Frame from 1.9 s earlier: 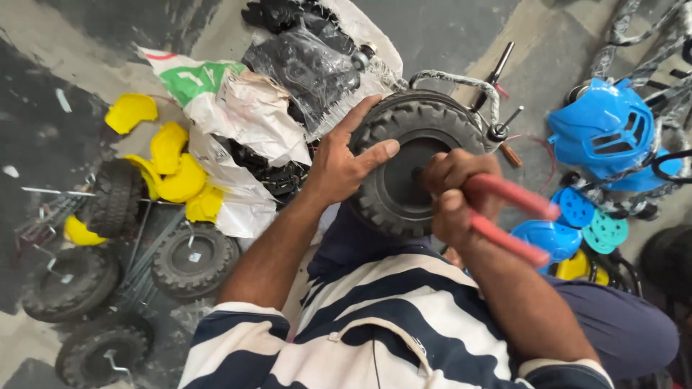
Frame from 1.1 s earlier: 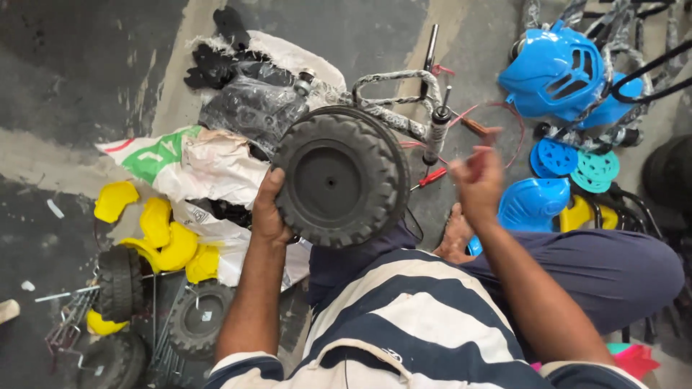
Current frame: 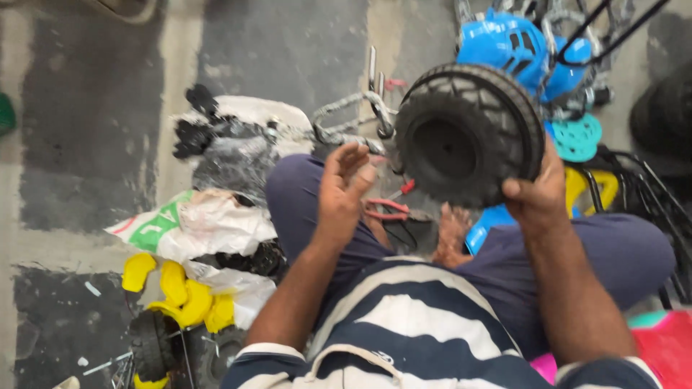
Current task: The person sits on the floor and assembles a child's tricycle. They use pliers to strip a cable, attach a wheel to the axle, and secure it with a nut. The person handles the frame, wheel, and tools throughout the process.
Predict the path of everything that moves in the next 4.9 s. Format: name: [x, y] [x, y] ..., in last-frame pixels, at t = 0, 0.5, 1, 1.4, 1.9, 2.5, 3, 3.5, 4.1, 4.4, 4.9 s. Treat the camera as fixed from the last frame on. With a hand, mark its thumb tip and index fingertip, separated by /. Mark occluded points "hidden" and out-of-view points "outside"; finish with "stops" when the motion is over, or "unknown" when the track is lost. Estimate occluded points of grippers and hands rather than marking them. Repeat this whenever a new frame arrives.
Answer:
black plastic treaded wheel: [465, 136] [471, 143] [466, 153] [463, 158] [463, 157] [463, 157] [463, 157] [463, 157] [463, 157] [461, 152] [462, 134]
white sack with green and red print: [200, 230] [200, 230] [200, 230] [179, 206] [188, 210] [203, 218] [186, 223] stops
left hand: [369, 169]/[356, 144] [327, 166]/[322, 154] [273, 241]/[258, 247] [259, 168]/[232, 176] [243, 213]/[239, 212] [254, 219]/[243, 218] [238, 248]/[235, 250] [393, 103]/[384, 85] [394, 101]/[389, 89] [403, 123]/[391, 78] [398, 125]/[394, 101]
right hand: [507, 184]/[510, 125] [458, 176]/[462, 145] [451, 203]/[452, 166] [447, 203]/[453, 173] [446, 209]/[450, 183] [431, 218]/[430, 193] [416, 206]/[415, 179] [414, 208]/[414, 181] [421, 209]/[421, 182] [440, 197]/[451, 162] [445, 177]/[475, 142]

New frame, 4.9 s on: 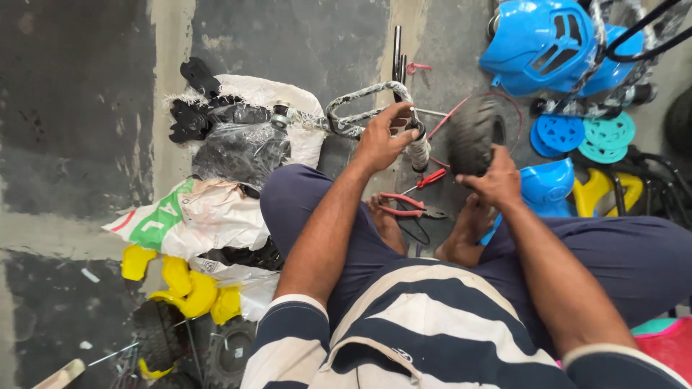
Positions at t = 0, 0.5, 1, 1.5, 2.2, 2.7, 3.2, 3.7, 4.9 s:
black plastic treaded wheel: [476, 136] [418, 118] [421, 119] [410, 115] [504, 113] [464, 142] [474, 162] [530, 156] [528, 172]
plastic-wrapped tricycle frame: [365, 113] [330, 138] [330, 138] [330, 138] [363, 140] [359, 133] [359, 133] [353, 131] [393, 106]
left hand: [415, 132]/[410, 107] [362, 118]/[372, 98] [360, 119]/[383, 110] [332, 117]/[378, 114] [357, 114]/[365, 111] [402, 164]/[419, 140] [423, 160]/[425, 149] [368, 148]/[363, 164] [405, 127]/[368, 113]
right hand: [459, 183]/[491, 147] [450, 171]/[429, 144] [455, 174]/[429, 142] [431, 184]/[418, 129] [571, 154]/[545, 112] [554, 170]/[509, 136] [470, 228]/[494, 181] [585, 183]/[562, 155] [575, 206]/[557, 178]

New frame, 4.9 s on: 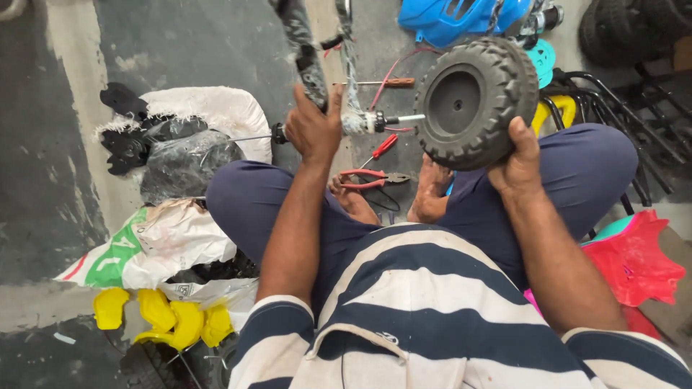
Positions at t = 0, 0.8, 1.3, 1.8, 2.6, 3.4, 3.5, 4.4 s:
black plastic treaded wheel: [474, 104] [452, 117] [440, 120] [435, 126] [383, 132] [358, 144] [360, 141] [367, 117]
plastic-wrapped tricycle frame: [322, 70] [345, 67] [346, 66] [349, 67] [321, 22] [276, 29] [283, 25] [254, 50]
left hand: [340, 88]/[300, 84] [367, 79]/[336, 77] [371, 82]/[342, 81] [375, 83]/[347, 84] [334, 92]/[353, 91] [316, 95]/[344, 84] [316, 94]/[344, 83] [324, 97]/[338, 92]
right hand: [519, 121]/[498, 100] [484, 132]/[472, 106] [461, 143]/[459, 116] [469, 151]/[458, 121] [440, 207]/[419, 91] [382, 220]/[383, 98] [380, 219]/[383, 97] [386, 179]/[388, 63]

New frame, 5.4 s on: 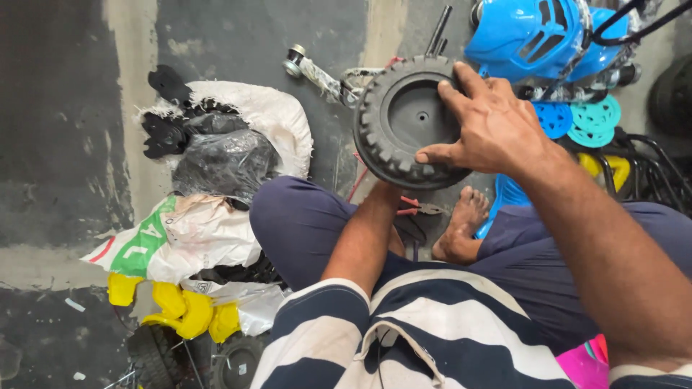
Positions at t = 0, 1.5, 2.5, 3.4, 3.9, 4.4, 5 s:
black plastic treaded wheel: [422, 121] [456, 117] [447, 124] [446, 127] [446, 132] [443, 133] [443, 123]
red-handled pliers: [415, 207] [415, 207] [638, 128] [498, 60] [491, 73] [528, 70] [620, 98]
left hand: [410, 104]/[417, 100] [422, 104]/[407, 74] [419, 116]/[400, 75] [419, 118]/[401, 79] [420, 123]/[401, 82] [419, 123]/[401, 83] [418, 120]/[425, 73]
right hand: [422, 164]/[443, 82] [563, 98]/[563, 103] [648, 131]/[652, 118] [490, 45]/[490, 51] [483, 50]/[490, 48] [524, 51]/[527, 50] [592, 85]/[611, 81]

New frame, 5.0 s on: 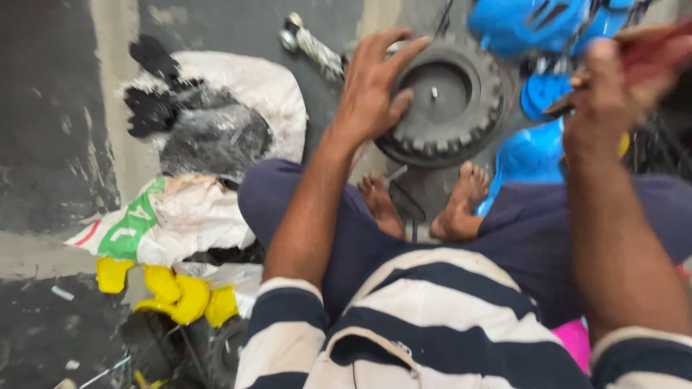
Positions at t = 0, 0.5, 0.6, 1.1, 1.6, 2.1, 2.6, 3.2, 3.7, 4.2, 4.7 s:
black plastic treaded wheel: [436, 102] [434, 79] [434, 75] [439, 80] [446, 77] [405, 107] [372, 128] [387, 131] [392, 128] [408, 102] [405, 84]
red-handled pliers: [616, 70] [439, 164] [435, 159] [425, 177] stops
left hand: [410, 99]/[417, 49] [431, 75]/[432, 63] [428, 67]/[428, 60] [413, 80]/[417, 51] [415, 83]/[422, 48] [400, 99]/[391, 93] [365, 121]/[360, 119] [385, 130]/[378, 121] [385, 127]/[341, 90] [382, 89]/[351, 66] [358, 79]/[345, 63]
right hand: [588, 59]/[607, 54] [415, 172]/[439, 157] [419, 167]/[438, 155] [474, 102]/[481, 97] [486, 95]/[491, 98] [492, 63]/[494, 52] [496, 91]/[499, 83] [470, 98]/[475, 82] [466, 94]/[474, 83] [459, 102]/[461, 99] [411, 136]/[411, 111]

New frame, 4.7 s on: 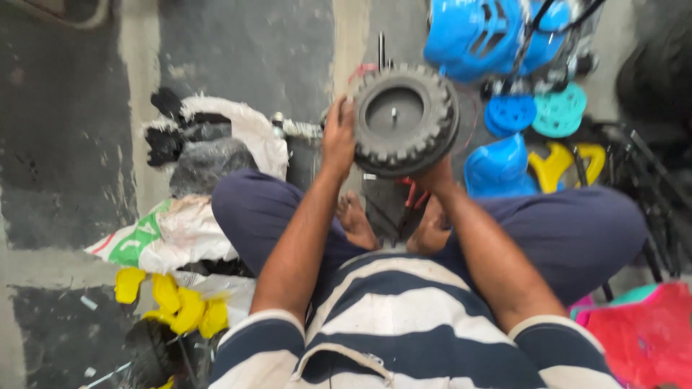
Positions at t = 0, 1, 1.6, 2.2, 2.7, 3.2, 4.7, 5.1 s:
black plastic treaded wheel: [400, 119] [379, 134] [391, 133] [418, 120] [418, 120] [418, 120] [416, 126] [420, 126]
small metal nut: hidden hidden hidden [433, 161] [421, 181] [409, 156] [422, 120] [428, 122]
left hand: [354, 116]/[343, 101] [329, 165]/[323, 155] [382, 124]/[377, 114] [420, 174]/[421, 152] [416, 194]/[414, 180] [400, 164]/[398, 152] [399, 153]/[367, 117] [406, 155]/[367, 119]
right hand: [407, 166]/[407, 143] [395, 169]/[396, 152] [438, 125]/[445, 121] [448, 157]/[444, 147] [433, 180]/[431, 172] [421, 159]/[414, 150] [433, 126]/[426, 120] [433, 121]/[437, 117]

